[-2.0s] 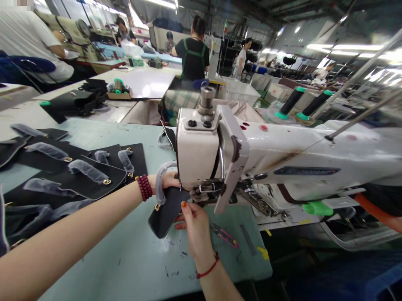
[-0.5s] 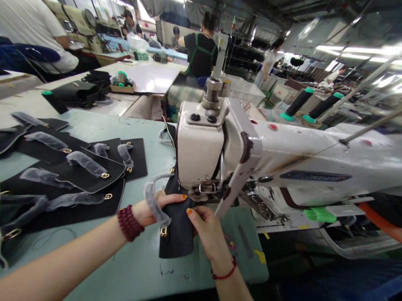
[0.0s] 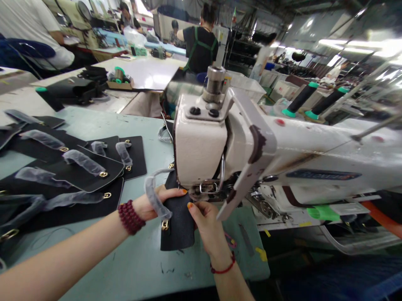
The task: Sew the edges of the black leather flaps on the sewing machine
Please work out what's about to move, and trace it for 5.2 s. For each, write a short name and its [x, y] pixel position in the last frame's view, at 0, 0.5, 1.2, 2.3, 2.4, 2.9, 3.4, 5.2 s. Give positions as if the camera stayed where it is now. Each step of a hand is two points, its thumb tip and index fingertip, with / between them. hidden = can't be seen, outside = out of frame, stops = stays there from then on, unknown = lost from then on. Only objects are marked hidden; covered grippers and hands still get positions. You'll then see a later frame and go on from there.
left hand: [187, 192]/[194, 191] [186, 192]/[194, 188] [185, 191]/[189, 192] [188, 192]/[193, 186] [189, 194]/[193, 187] [195, 203]/[192, 189] [195, 200]/[192, 189] [174, 187]/[180, 182]
right hand: [188, 203]/[189, 216] [189, 203]/[191, 217] [189, 201]/[188, 213] [194, 208]/[189, 217] [196, 207]/[190, 216] [203, 202]/[199, 211] [204, 202]/[200, 211] [190, 212]/[188, 226]

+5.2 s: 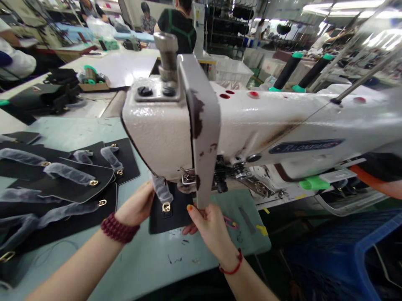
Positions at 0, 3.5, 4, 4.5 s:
black leather flap with wrapped handle: [171, 205] [155, 188] [154, 193] [153, 199]
left hand: [166, 183]/[173, 177] [186, 193]/[187, 196] unknown
right hand: [186, 204]/[187, 218] [187, 207]/[186, 221] [198, 201]/[198, 214] unknown

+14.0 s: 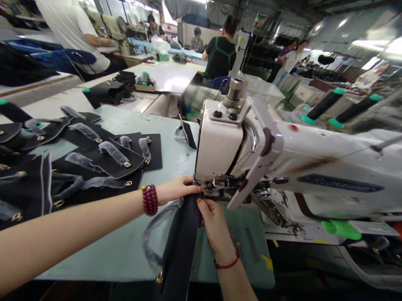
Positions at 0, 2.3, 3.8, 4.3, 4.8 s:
black leather flap with wrapped handle: [181, 244] [190, 217] [164, 231] [164, 243] [166, 243]
left hand: [203, 189]/[206, 189] [200, 193]/[203, 189] [167, 194]/[166, 182] [171, 205]/[172, 187] [173, 212]/[176, 189]
right hand: [197, 198]/[196, 211] outside unknown

